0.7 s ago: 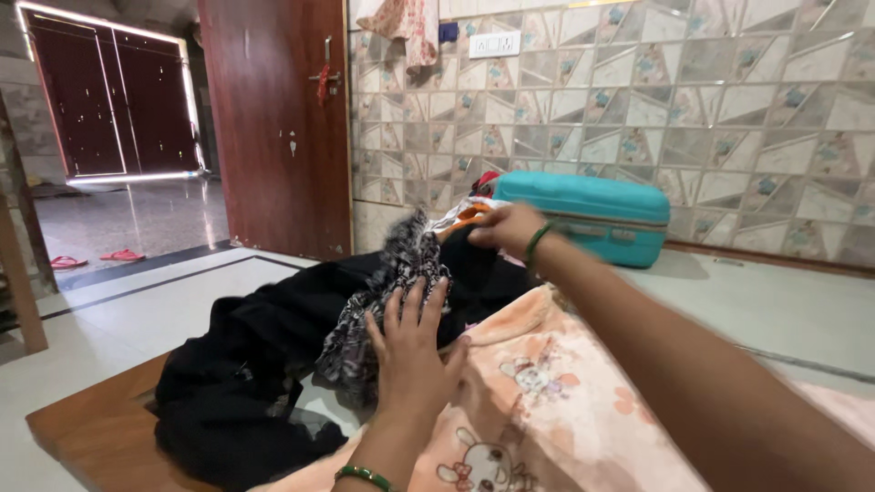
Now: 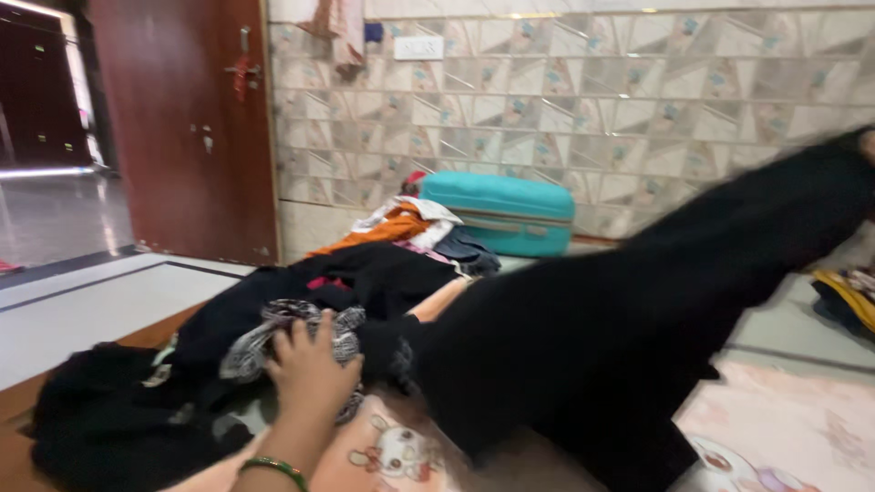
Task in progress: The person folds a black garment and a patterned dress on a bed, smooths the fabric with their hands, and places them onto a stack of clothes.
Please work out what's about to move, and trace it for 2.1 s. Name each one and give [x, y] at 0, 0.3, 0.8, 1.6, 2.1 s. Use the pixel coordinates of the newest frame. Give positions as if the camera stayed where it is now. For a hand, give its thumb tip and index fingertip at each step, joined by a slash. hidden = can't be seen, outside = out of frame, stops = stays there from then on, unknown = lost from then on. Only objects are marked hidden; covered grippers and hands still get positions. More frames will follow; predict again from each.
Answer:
black garment: [615, 335] [678, 487] outside [714, 471] [714, 468]
left hand: [362, 363]/[326, 312] [375, 398]/[354, 331] [446, 437]/[470, 390] [549, 426]/[533, 442] [570, 454]/[548, 442]
right hand: [821, 176]/[810, 173] outside outside outside outside

